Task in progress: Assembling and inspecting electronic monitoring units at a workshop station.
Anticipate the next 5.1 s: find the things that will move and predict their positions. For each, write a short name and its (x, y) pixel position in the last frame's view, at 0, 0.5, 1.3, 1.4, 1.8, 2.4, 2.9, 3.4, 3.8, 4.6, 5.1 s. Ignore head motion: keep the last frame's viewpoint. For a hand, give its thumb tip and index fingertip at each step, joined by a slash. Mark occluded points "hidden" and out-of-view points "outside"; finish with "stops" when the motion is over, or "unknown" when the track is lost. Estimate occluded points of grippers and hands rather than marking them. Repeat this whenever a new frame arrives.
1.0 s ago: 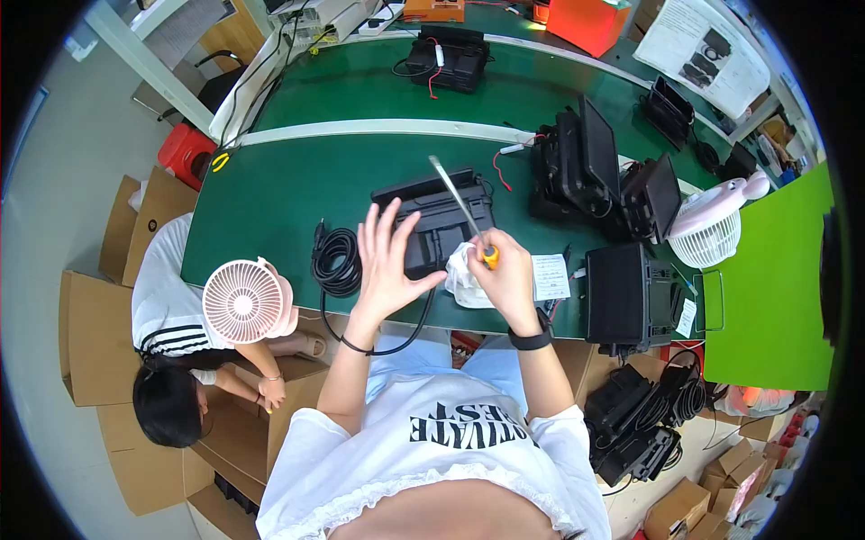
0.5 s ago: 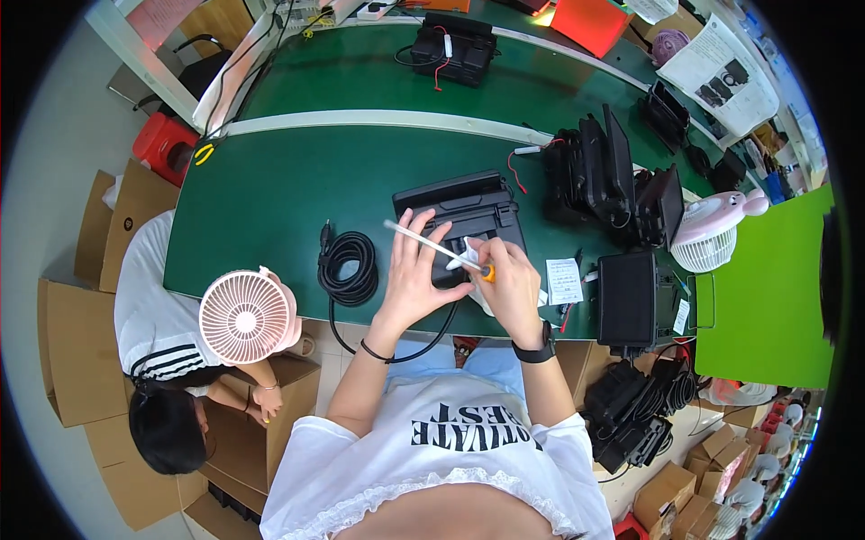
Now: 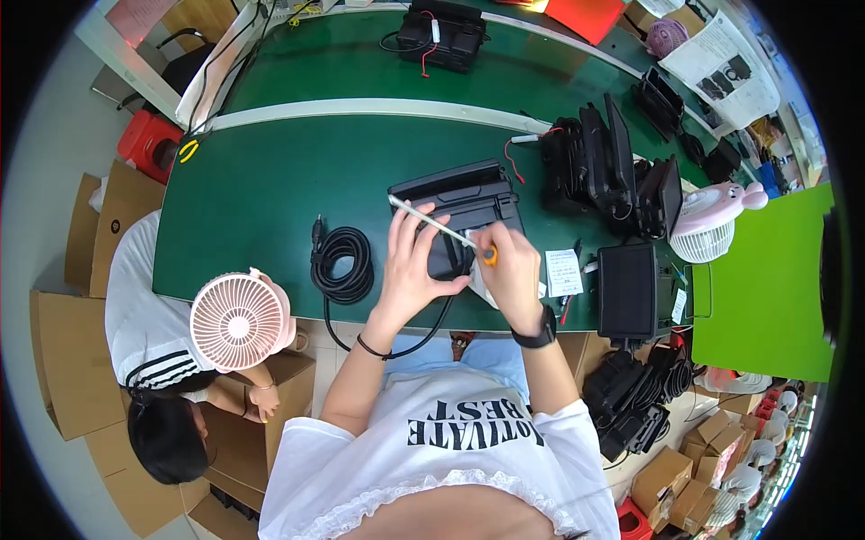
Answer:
yellow-handled screwdriver: (453, 235) (496, 244) (464, 254) (463, 231) (444, 230) (438, 249) (583, 212) (532, 239) (514, 215) (529, 249) (529, 243)
white cloth: (481, 283) (490, 288) (469, 291) (472, 287) (472, 289) (468, 290) (549, 249) stops
black monitor case: (457, 216) (455, 216) (459, 213) (457, 214) (458, 213) (461, 212) (442, 217) (413, 229) (414, 216) (424, 230) (421, 230)
coiled black cable: (342, 263) (342, 263) (342, 263) (342, 263) (342, 263) (342, 263) (342, 263) (342, 263) (342, 263) (283, 232) (450, 238)
left hand: (459, 275)/(445, 216) (457, 275)/(444, 218) (450, 273)/(441, 217) (449, 272)/(442, 214) (450, 273)/(445, 212) (448, 269)/(444, 208) (422, 268)/(420, 208) (391, 288)/(400, 253) (381, 270)/(392, 242) (280, 249)/(258, 241) (495, 289)/(494, 243)
right hand: (482, 247)/(489, 246) (496, 264)/(510, 264) (471, 262)/(487, 264) (477, 248)/(493, 248) (475, 253)/(482, 244) (473, 266)/(479, 259) (583, 236)/(592, 244) (505, 248)/(513, 250) (481, 230)/(497, 236) (492, 244)/(503, 256) (488, 244)/(498, 256)

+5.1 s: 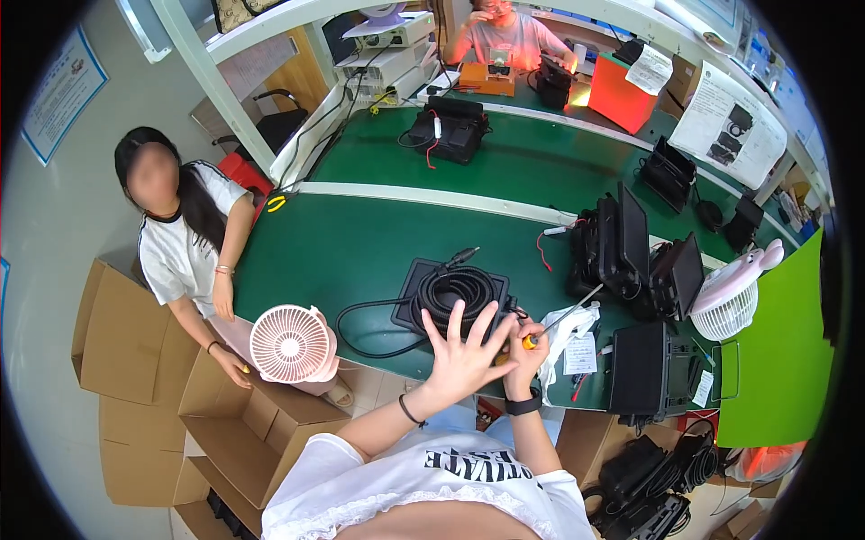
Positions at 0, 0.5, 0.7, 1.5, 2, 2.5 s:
yellow-handled screwdriver: (551, 324) (530, 342) (515, 340) (501, 343) (523, 348) (547, 337)
black monitor case: (454, 300) (393, 208) (348, 196) (337, 201) stops
coiled black cable: (456, 293) (405, 193) (356, 181) (257, 253) stops
black monitor case with red lead: (449, 131) (449, 131) (449, 131) (452, 133) (476, 223) (492, 296)
left hand: (511, 357)/(510, 315) (430, 221)/(426, 193) (381, 198)/(373, 174) (440, 155)/(429, 160) (456, 268)/(446, 271) (458, 275)/(462, 265)
right hand: (515, 322)/(522, 334) (503, 340)/(507, 342) (492, 344)/(494, 344) (481, 355)/(484, 354) (497, 349)/(499, 346) (516, 344)/(540, 325)

